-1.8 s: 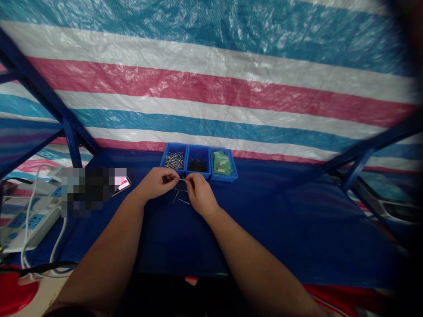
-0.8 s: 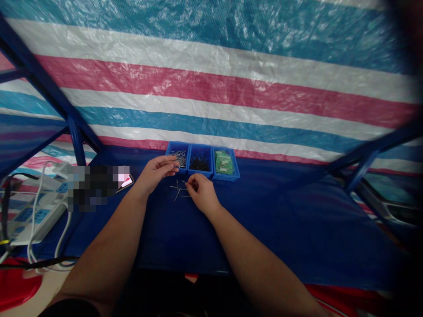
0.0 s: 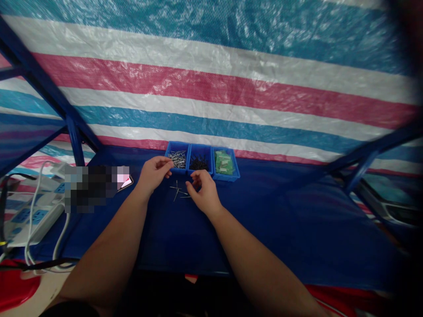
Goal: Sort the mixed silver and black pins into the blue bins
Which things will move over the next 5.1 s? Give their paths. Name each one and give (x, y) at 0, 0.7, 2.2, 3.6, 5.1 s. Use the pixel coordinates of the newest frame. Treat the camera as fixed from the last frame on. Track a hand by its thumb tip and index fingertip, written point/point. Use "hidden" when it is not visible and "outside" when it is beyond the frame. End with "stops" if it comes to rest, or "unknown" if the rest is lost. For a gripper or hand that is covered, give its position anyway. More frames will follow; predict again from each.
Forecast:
silver pin: (185, 197) hidden hidden hidden (181, 185)
left hand: (174, 163)/(171, 162) (179, 173)/(180, 172) (179, 175)/(178, 174) (174, 169)/(173, 168) (182, 187)/(182, 187)
right hand: (188, 183)/(190, 178) (190, 189)/(188, 190) (192, 190)/(189, 191) (185, 193)/(182, 188) (185, 186)/(182, 187)

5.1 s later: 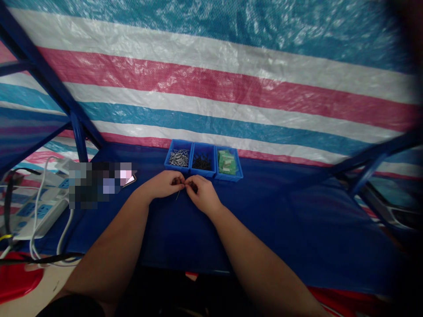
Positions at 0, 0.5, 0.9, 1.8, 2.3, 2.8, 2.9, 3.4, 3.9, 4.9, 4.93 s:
silver pin: (178, 194) (178, 194) (178, 194) (178, 194) (178, 196) (181, 185) (184, 185) (186, 183) hidden hidden hidden
silver pin: hidden hidden hidden hidden hidden hidden hidden (183, 184) (183, 184) (187, 179) (187, 177)
left hand: (184, 186)/(184, 186) (184, 185)/(183, 187) (181, 180)/(180, 182) (176, 183)/(177, 181) (177, 183)/(183, 182) (178, 182)/(180, 182) (179, 182)/(180, 182) (178, 181)/(179, 182) (178, 181)/(178, 182) (174, 164)/(168, 172) (174, 163)/(168, 171)
right hand: (188, 185)/(185, 186) (190, 183)/(187, 183) (191, 181)/(190, 178) (186, 192)/(181, 187) (183, 194)/(180, 194) (188, 187)/(186, 188) (190, 186)/(189, 187) (191, 182)/(192, 183) (188, 176)/(190, 165) (189, 178)/(192, 183) (189, 176)/(191, 180)

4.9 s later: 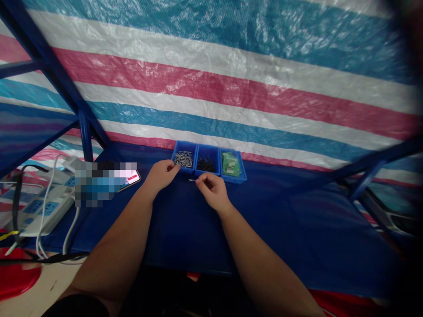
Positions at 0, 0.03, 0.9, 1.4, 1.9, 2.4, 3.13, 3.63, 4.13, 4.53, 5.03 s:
blue plastic bin: (184, 157) (184, 157) (184, 157) (184, 157) (184, 157) (184, 157) (184, 157) (180, 163) (176, 165) (177, 165) (190, 182)
blue plastic bin: (208, 160) (208, 160) (208, 160) (208, 160) (208, 160) (208, 160) (208, 160) (208, 161) (204, 163) (204, 159) (200, 154)
pile of silver pins: (184, 159) (184, 159) (184, 159) (184, 159) (184, 159) (184, 159) (184, 159) (180, 164) (175, 166) (177, 167) (189, 184)
left hand: (179, 165)/(173, 173) (179, 164)/(173, 172) (175, 163)/(170, 161) (175, 164)/(171, 162) (175, 164)/(171, 162) (175, 164)/(172, 162) (176, 161)/(171, 165) (172, 164)/(168, 172) (167, 166)/(169, 151) (174, 170)/(172, 155) (195, 181)/(190, 158)
right hand: (195, 179)/(197, 184) (195, 177)/(197, 182) (193, 185)/(191, 185) (192, 185)/(191, 186) (193, 186)/(191, 186) (193, 186)/(191, 187) (192, 187)/(191, 187) (202, 179)/(204, 168) (206, 177)/(207, 175) (207, 174)/(208, 170) (208, 176)/(206, 169)

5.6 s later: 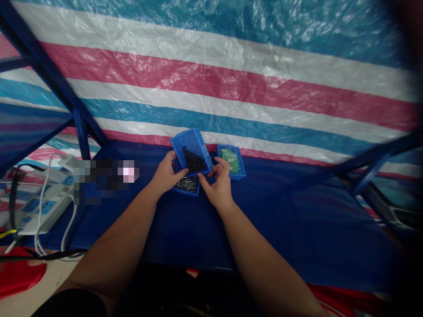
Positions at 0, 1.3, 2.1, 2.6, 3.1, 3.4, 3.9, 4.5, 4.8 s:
blue plastic bin: (187, 180) (187, 180) (187, 180) (187, 176) (183, 169) (183, 169) (183, 170) (179, 169) (179, 168)
blue plastic bin: (192, 152) (192, 156) (194, 155) (204, 149) (211, 149) (214, 152) (209, 155) (205, 158) (204, 160)
pile of black pins: (195, 162) (191, 174) (188, 176) (189, 174) (184, 168) (184, 168) (184, 169) (180, 168) (180, 167)
pile of silver pins: (187, 184) (187, 184) (187, 184) (186, 183) (182, 176) (182, 176) (182, 177) (178, 176) (178, 175)
left hand: (187, 170)/(182, 154) (186, 169)/(182, 153) (179, 166)/(178, 157) (181, 167)/(176, 171) (175, 162)/(171, 166) (175, 163)/(170, 166) (175, 164)/(171, 168) (170, 162)/(168, 166) (171, 162)/(167, 167)
right hand: (201, 174)/(214, 157) (200, 175)/(208, 155) (204, 174)/(212, 157) (206, 171)/(220, 157) (206, 170)/(224, 160) (205, 170)/(224, 163) (203, 172)/(221, 164) (202, 171)/(210, 159) (204, 171)/(212, 156)

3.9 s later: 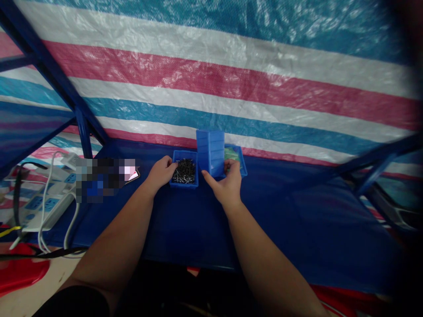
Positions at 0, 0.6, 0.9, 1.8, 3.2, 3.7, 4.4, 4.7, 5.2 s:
blue plastic bin: (211, 154) (206, 157) (205, 159) (207, 158) (219, 157) (215, 157) (220, 157) stops
blue bin with green packets: (234, 159) (234, 159) (234, 159) (234, 159) (244, 160) stops
left hand: (176, 163)/(172, 167) (172, 161)/(169, 165) (172, 161)/(168, 165) (172, 161)/(168, 165) (173, 161)/(170, 166) (173, 162)/(170, 167) (173, 164)/(170, 168) (174, 164)/(171, 166) (179, 162)/(172, 157)
right hand: (204, 171)/(223, 163) (203, 170)/(211, 158) (206, 171)/(214, 155) (208, 171)/(213, 164) (215, 170)/(219, 170) (213, 170)/(216, 169) (220, 170)/(222, 166) (199, 181)/(198, 165) (189, 186)/(196, 162)

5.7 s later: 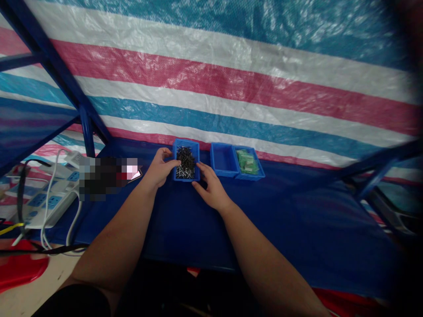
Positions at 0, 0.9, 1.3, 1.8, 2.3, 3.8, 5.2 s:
blue plastic bin: (186, 161) (182, 165) (185, 167) (189, 168) (190, 166) (192, 162) (195, 165)
pile of black pins: (187, 159) (183, 165) (188, 170) (192, 180) stops
pile of silver pins: (184, 170) (178, 172) (183, 174) (189, 184) (189, 187) stops
left hand: (180, 161)/(171, 154) (180, 156)/(177, 151) (187, 163)/(184, 151) (194, 171)/(190, 153) (195, 178)/(190, 151) (190, 175)/(189, 154) (189, 177)/(193, 158)
right hand: (194, 183)/(195, 163) (187, 189)/(192, 165) (180, 195)/(196, 160) stops

